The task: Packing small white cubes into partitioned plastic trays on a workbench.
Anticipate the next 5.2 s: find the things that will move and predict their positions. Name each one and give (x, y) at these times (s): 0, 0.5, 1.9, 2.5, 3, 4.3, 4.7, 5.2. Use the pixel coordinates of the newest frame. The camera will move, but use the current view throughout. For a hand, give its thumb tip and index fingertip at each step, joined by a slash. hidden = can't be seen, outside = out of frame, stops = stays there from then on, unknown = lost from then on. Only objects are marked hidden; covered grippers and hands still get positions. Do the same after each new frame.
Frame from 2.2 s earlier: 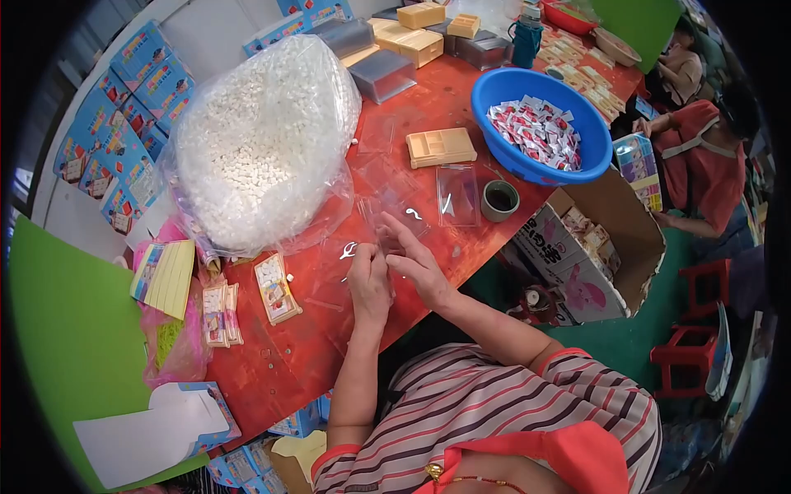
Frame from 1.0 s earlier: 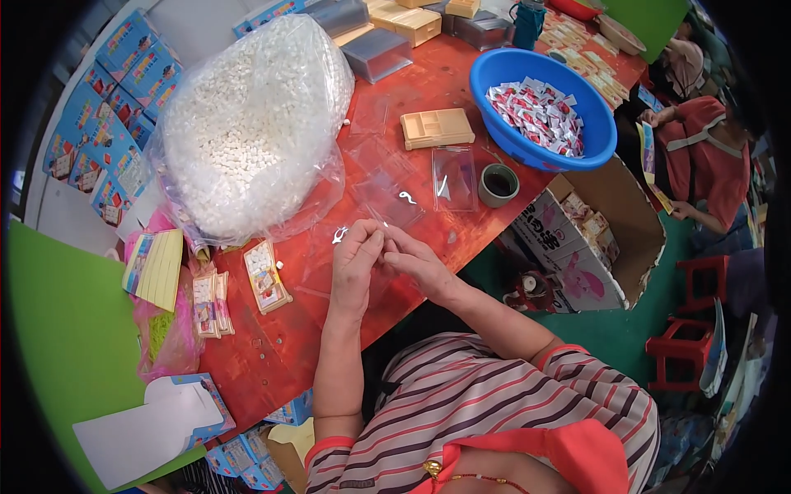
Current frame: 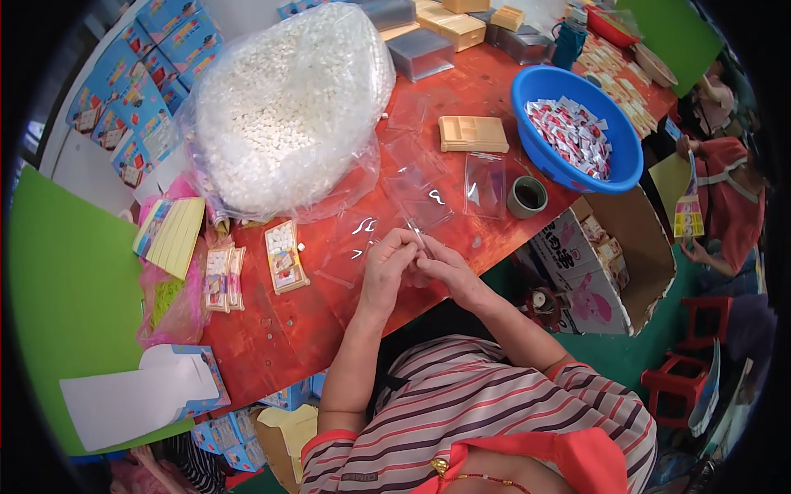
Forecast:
stack of beige partitioned trays: (473, 133) (473, 133) (480, 128) (487, 125) (470, 128) (480, 112) (332, 257) (338, 309)
filled tray with colorful label: (285, 257) (285, 257) (285, 257) (285, 257) (285, 257) (285, 257) (286, 253) (231, 281)
clear plastic lids, loose pile: (418, 194) (414, 182) (418, 141) (423, 138) (415, 143) (437, 142) stops
left hand: (409, 244)/(418, 246) (385, 274)/(353, 242) (423, 175)/(404, 143) (431, 181)/(406, 142) (447, 194)/(438, 150) (338, 251)/(314, 222) (309, 277)/(281, 245) (261, 306)/(233, 277)
right hand: (418, 259)/(401, 236) (436, 184)/(457, 152) (467, 156)/(470, 144) (466, 142)/(474, 130) (480, 132)/(485, 115) (475, 130)/(498, 104) (381, 285)/(358, 236) (386, 326)/(352, 296)

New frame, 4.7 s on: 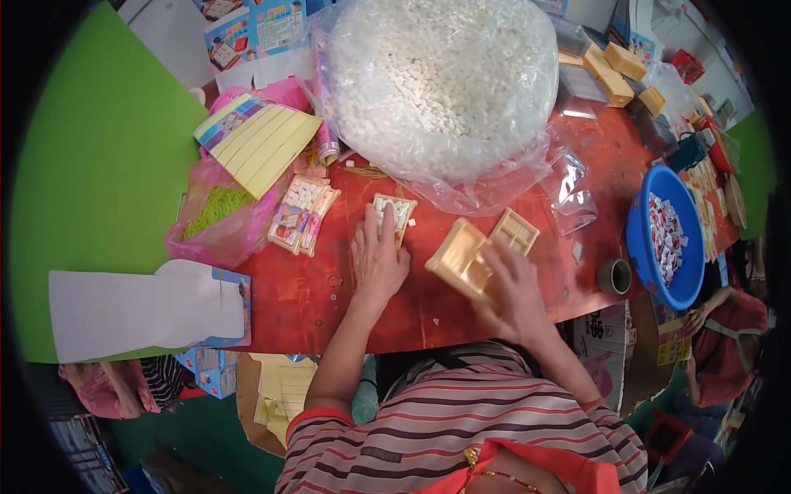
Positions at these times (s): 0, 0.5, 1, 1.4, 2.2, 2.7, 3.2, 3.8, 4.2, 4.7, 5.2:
stack of beige partitioned trays: (467, 261) (434, 301) (445, 276) (444, 286) (410, 290) (447, 291) (439, 302) (456, 303) (451, 305) (396, 300) (331, 318)
filled tray with colorful label: (391, 220) (329, 226) (288, 212) stops
beige partitioned tray: (514, 235) (514, 235) (514, 235) (514, 235) (493, 240) (516, 237) stops
beige partitioned tray: hidden hidden hidden hidden hidden hidden (462, 304) (578, 277) stops
beige partitioned tray: hidden hidden hidden hidden hidden hidden hidden hidden hidden (436, 289) (409, 266)
left hand: (397, 250)/(385, 207) (339, 263)/(326, 223) (347, 246)/(331, 213) (442, 291)/(419, 240) (393, 288)/(412, 245) (441, 301)/(434, 244) (437, 306)/(431, 253) (455, 304)/(447, 258) (445, 305)/(440, 262) (373, 297)/(391, 270) (308, 322)/(316, 287)
right hand: (484, 299)/(491, 248) (456, 331)/(443, 293) (456, 314)/(458, 267) (447, 309)/(449, 271) (498, 279)/(501, 272) (452, 307)/(460, 300) (460, 304)/(466, 309) (483, 312)/(485, 301) (457, 311)/(462, 308) (444, 309)/(450, 305) (433, 288)/(420, 269)

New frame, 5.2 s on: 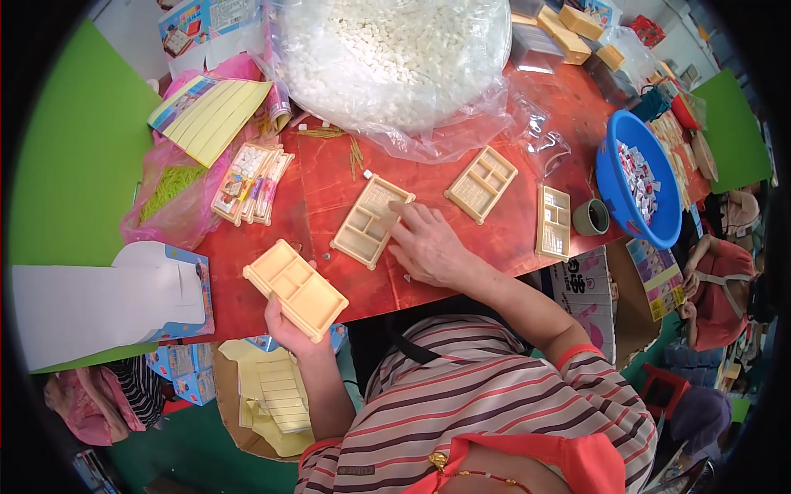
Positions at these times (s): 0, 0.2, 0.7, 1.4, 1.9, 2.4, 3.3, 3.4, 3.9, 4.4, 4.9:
stack of beige partitioned trays: (294, 289) (312, 286) (335, 268) (336, 246) (321, 269) (295, 289) (294, 279) stops
beige partitioned tray: (481, 184) (481, 184) (483, 193) (437, 211) (409, 219) (391, 231) stops
beige partitioned tray: (372, 221) (360, 220) (349, 235) stops
left hand: (270, 295)/(277, 258) (286, 293)/(296, 252) (312, 272)/(327, 235) (316, 235)/(319, 210) (297, 267)/(310, 236) (267, 293)/(274, 260) (263, 281)/(281, 245) stops
right hand: (401, 244)/(384, 224) (381, 246)/(365, 229) (496, 209)/(493, 181) (447, 242)/(455, 234) (406, 220)/(410, 212) (368, 162)/(370, 161) (356, 184)/(357, 181) (355, 171)/(353, 166) (360, 168)/(361, 165) (361, 238)/(367, 232) (364, 202)/(365, 196)

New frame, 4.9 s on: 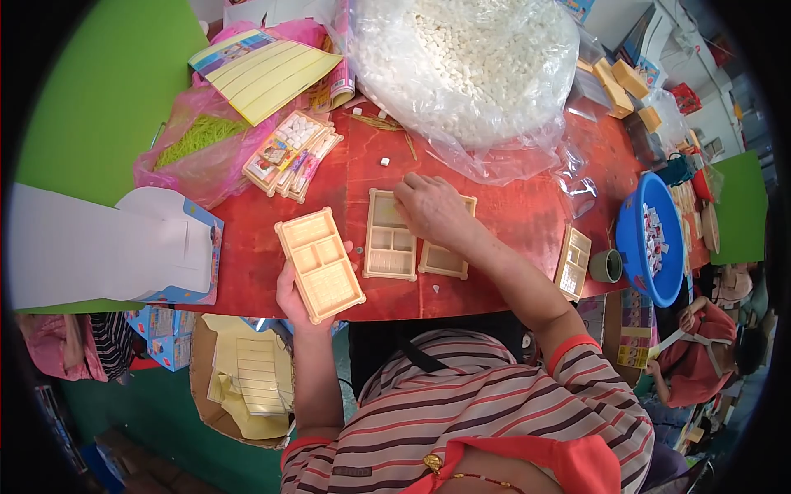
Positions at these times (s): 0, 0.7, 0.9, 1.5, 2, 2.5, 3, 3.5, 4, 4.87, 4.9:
stack of beige partitioned trays: (320, 264) (321, 265) (320, 263) (321, 266) (319, 263) (321, 262) (319, 261) (315, 275) (391, 275) (426, 276) (426, 277)
beige partitioned tray: (446, 241) (446, 241) (446, 241) (446, 241) (445, 234) (447, 233) (448, 232) (426, 220) (411, 202) stops
left hand: (286, 260)/(315, 225) (287, 259)/(315, 224) (286, 258)/(315, 223) (289, 261)/(314, 226) (285, 257)/(312, 224) (285, 257)/(313, 223) (285, 255)/(311, 222) (283, 274)/(301, 233) (385, 277)/(369, 229) (415, 271)/(412, 234) (416, 272)/(409, 233)
right hand: (404, 202)/(407, 198) (405, 174)/(404, 171) (402, 194)/(405, 190) (402, 206)/(405, 201) (427, 222)/(431, 220) (400, 204)/(401, 200) (444, 245)/(448, 242) (407, 279)/(405, 236) (414, 302)/(415, 285) (472, 233)/(476, 237) (470, 237)/(474, 240)

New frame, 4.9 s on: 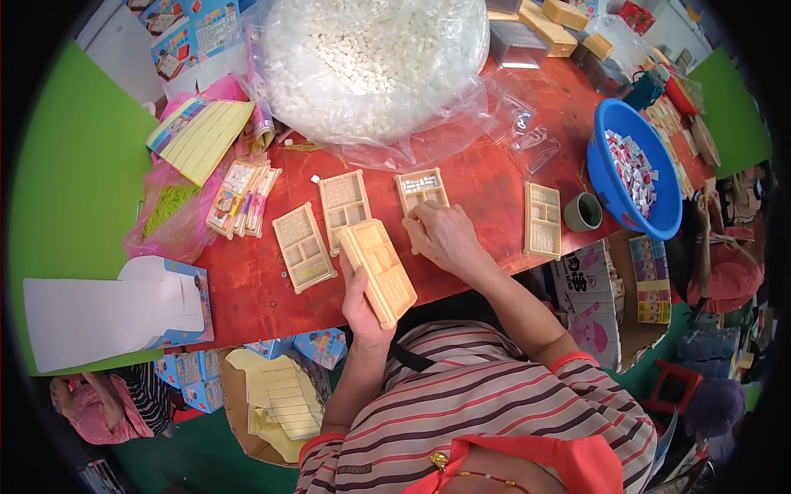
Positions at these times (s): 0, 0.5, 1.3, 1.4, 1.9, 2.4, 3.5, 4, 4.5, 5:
stack of beige partitioned trays: (377, 273) (391, 269) (365, 278) (366, 278) (357, 285) (371, 279) (438, 265) (426, 269) (422, 269) (423, 280)
beige partitioned tray: (543, 220) (543, 220) (543, 220) (543, 220) (543, 220) (544, 210) (498, 170) stops
beige partitioned tray: (424, 205) (425, 214) (421, 213) (415, 209) (389, 193) stops
beige partitioned tray: hidden (409, 260) (478, 195) (478, 195) (448, 185) stops
beige partitioned tray: hidden hidden hidden hidden hidden hidden hidden (501, 241) (528, 243) (528, 243)
left hand: (361, 271)/(354, 236) (385, 266)/(371, 226) (350, 279)/(346, 242) (349, 279)/(347, 242) (340, 286)/(348, 250) (349, 279)/(364, 245) (443, 266)/(422, 223) (417, 265)/(417, 233) (419, 268)/(413, 232) (420, 281)/(414, 240)
right hand: (412, 223)/(421, 225) (411, 293)/(419, 297) (431, 241)/(435, 198) (416, 242)/(418, 202) (433, 224)/(443, 191) (510, 238)/(525, 210) (450, 294)/(456, 291) (505, 280)/(510, 281) (485, 266)/(495, 263) (457, 300)/(462, 305)

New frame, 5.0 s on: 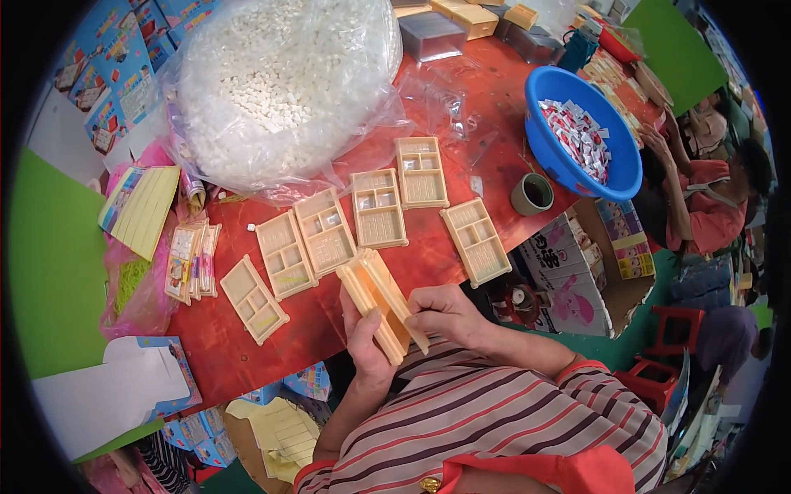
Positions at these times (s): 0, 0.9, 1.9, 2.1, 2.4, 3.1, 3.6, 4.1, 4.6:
stack of beige partitioned trays: (372, 309) (349, 318) (316, 342) (318, 345) (296, 365) (289, 367) (284, 384) (268, 395) (265, 396)
beige partitioned tray: (397, 300) (418, 268) stops
beige partitioned tray: hidden hidden hidden hidden (315, 342) (321, 313) stops
beige partitioned tray: hidden hidden hidden hidden hidden hidden hidden (281, 371) (278, 350)
left hand: (368, 311)/(356, 269) (350, 327)/(329, 288) (316, 350)/(289, 314) (315, 354)/(292, 317) (293, 372)/(268, 336) (292, 380)/(264, 346) (286, 398)/(261, 361) (261, 403)/(245, 373) (252, 405)/(240, 376)
right hand: (411, 320)/(418, 324) (370, 349)/(377, 342) (346, 357)/(354, 346) (343, 370)/(350, 364) (341, 358)/(350, 355) (319, 396)/(323, 384) (310, 405)/(322, 398) (305, 388)/(316, 382) (298, 379)/(307, 372)

